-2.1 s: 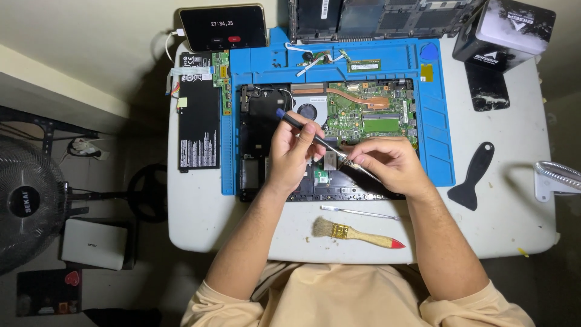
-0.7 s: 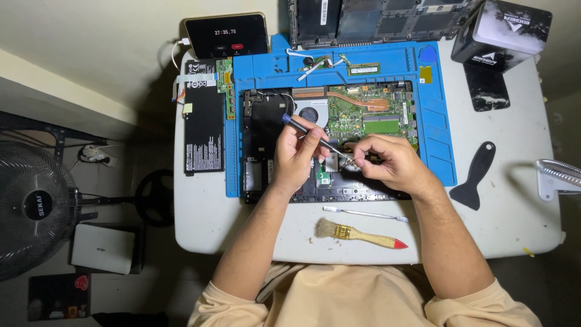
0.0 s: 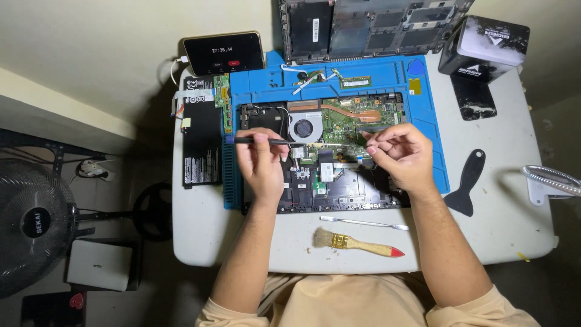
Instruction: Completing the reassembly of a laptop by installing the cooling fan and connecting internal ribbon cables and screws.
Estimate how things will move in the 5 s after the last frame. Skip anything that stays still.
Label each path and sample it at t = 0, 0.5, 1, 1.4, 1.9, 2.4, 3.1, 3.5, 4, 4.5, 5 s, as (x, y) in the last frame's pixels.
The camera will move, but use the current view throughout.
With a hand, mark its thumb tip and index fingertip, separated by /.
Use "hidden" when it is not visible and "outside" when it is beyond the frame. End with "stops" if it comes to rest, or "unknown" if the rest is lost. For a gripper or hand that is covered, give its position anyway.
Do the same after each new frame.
black precision screwdriver with blue cap: (286, 143) (295, 147) (296, 147) (299, 147) (296, 142) (322, 106) (319, 106) (319, 107) (336, 110) (328, 114) (322, 110)
left hand: (256, 135)/(264, 137) (272, 141)/(277, 144) (275, 140)/(279, 144) (286, 141)/(286, 144) (286, 137)/(288, 139) (334, 101)/(327, 103) (329, 99)/(321, 101) (328, 100)/(320, 101) (332, 118)/(337, 90) (329, 120)/(332, 112) (321, 120)/(328, 111)
right hand: (371, 148)/(382, 139) (361, 152)/(382, 137) (361, 152)/(382, 139) (365, 149)/(388, 138) (348, 153)/(369, 128) (320, 133)/(331, 114) (321, 130)/(331, 114) (321, 130)/(331, 114) (341, 108)/(333, 83) (325, 120)/(323, 81) (324, 120)/(312, 93)

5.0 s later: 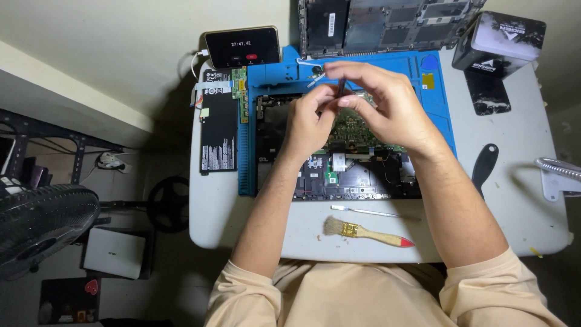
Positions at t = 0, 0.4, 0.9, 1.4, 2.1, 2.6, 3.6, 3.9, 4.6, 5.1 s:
black precision screwdriver with blue cap: (339, 94) (341, 95) (341, 95) (344, 101) (339, 102) (325, 94) (257, 203) (259, 208) (258, 219) (270, 220)
left hand: (337, 106)/(344, 97) (336, 108)/(339, 97) (338, 108)/(339, 100) (343, 109)/(348, 103) (340, 109)/(345, 102) (333, 97)/(335, 93) (237, 194)/(219, 183) (244, 200)/(209, 186) (249, 224)/(239, 220) (261, 170)/(256, 164)
right hand: (341, 103)/(332, 75) (334, 105)/(340, 68) (344, 103)/(337, 66) (347, 98)/(336, 86) (336, 98)/(344, 84) (347, 104)/(360, 56) (343, 127)/(342, 119) (343, 126)/(343, 121) (355, 166)/(355, 167) (339, 149)/(333, 139)

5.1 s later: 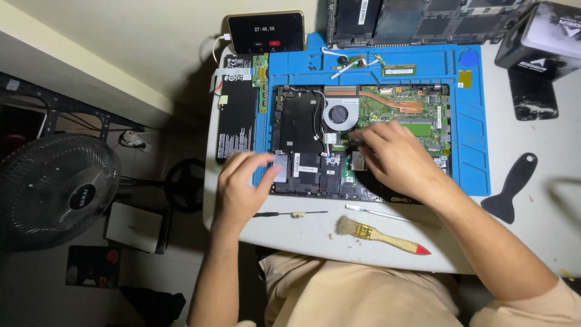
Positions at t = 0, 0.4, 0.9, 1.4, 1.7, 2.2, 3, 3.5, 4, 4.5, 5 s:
thin black and white laptop cable: (322, 96) (322, 93) (321, 94) (324, 94) (324, 95) (323, 98) (325, 101) (329, 101) (331, 110) (330, 113) (331, 115)
left hand: (280, 165)/(275, 159) (305, 97)/(307, 94) (311, 90)/(314, 89) (313, 92)/(314, 87) (312, 91)/(311, 88) (315, 92)/(319, 91) (324, 104)/(325, 102) (325, 108)/(320, 93) (327, 107)/(331, 104) (320, 109)/(326, 110) (326, 115)/(325, 117)
right hand: (362, 149)/(356, 137) (336, 120)/(327, 105) (333, 120)/(326, 109) (319, 133)/(333, 120) (325, 137)/(337, 128) (345, 132)/(337, 113) (359, 111)/(348, 102) (359, 101)/(353, 96) (359, 123)/(351, 120) (348, 141)/(337, 135) (354, 138)/(344, 133)

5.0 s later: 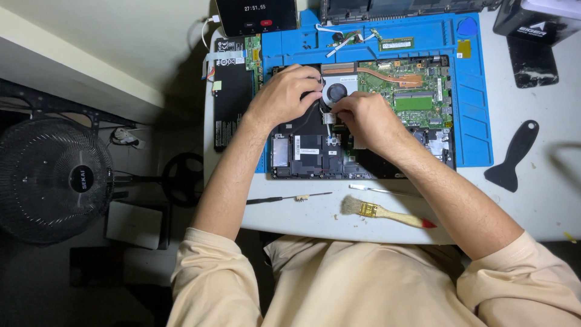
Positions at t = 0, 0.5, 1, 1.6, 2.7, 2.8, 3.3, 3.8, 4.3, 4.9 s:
thin black and white laptop cable: (320, 92) (318, 79) stops
left hand: (316, 92)/(315, 94) (333, 113)/(335, 115) (354, 126)/(351, 124) (343, 116)/(347, 116) (340, 117)/(339, 118) stops
right hand: (346, 115)/(335, 110) (359, 110)/(355, 107) (386, 127)/(385, 123) (367, 130)/(366, 127) (349, 136)/(349, 124) (349, 135)/(349, 124) (352, 133)/(351, 124) (359, 128)/(357, 122) stops

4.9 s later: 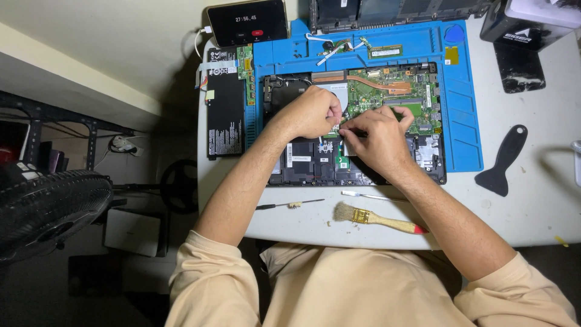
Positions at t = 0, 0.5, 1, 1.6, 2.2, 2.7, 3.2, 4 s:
left hand: (332, 122)/(333, 123) (332, 124)/(334, 125) (325, 130)/(327, 128) (326, 129)/(328, 125) (301, 113)/(305, 110) (303, 120)/(313, 119) (306, 122)/(321, 121) (265, 199)/(260, 190)
right hand: (347, 132)/(348, 127) (347, 131)/(346, 128) (340, 130)/(340, 126) (337, 128)/(337, 123) (335, 125)/(333, 117) (341, 132)/(331, 122) (343, 133)/(334, 122) (427, 117)/(423, 103)

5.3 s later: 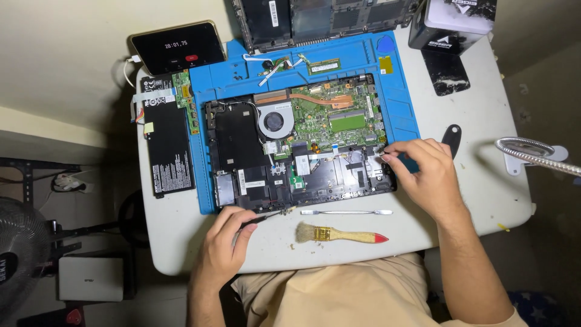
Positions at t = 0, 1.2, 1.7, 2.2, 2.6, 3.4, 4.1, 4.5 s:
black precision screwdriver with blue cap: (263, 218) (249, 234) (251, 233) (252, 234) (251, 236) (240, 241) (238, 244) (234, 245)
left hand: (252, 227)/(254, 218) (238, 245)/(236, 236) (239, 244)/(236, 236) (239, 245)/(236, 236) (238, 247)/(236, 239) (224, 252)/(223, 244) (225, 252)/(223, 243) (179, 187)/(162, 178)
right hand: (387, 159)/(388, 152) (355, 153)/(355, 147) (356, 156)/(354, 142) (358, 154)/(354, 145) (357, 153)/(353, 145) (341, 173)/(321, 156) (391, 149)/(377, 146) (400, 146)/(386, 158)

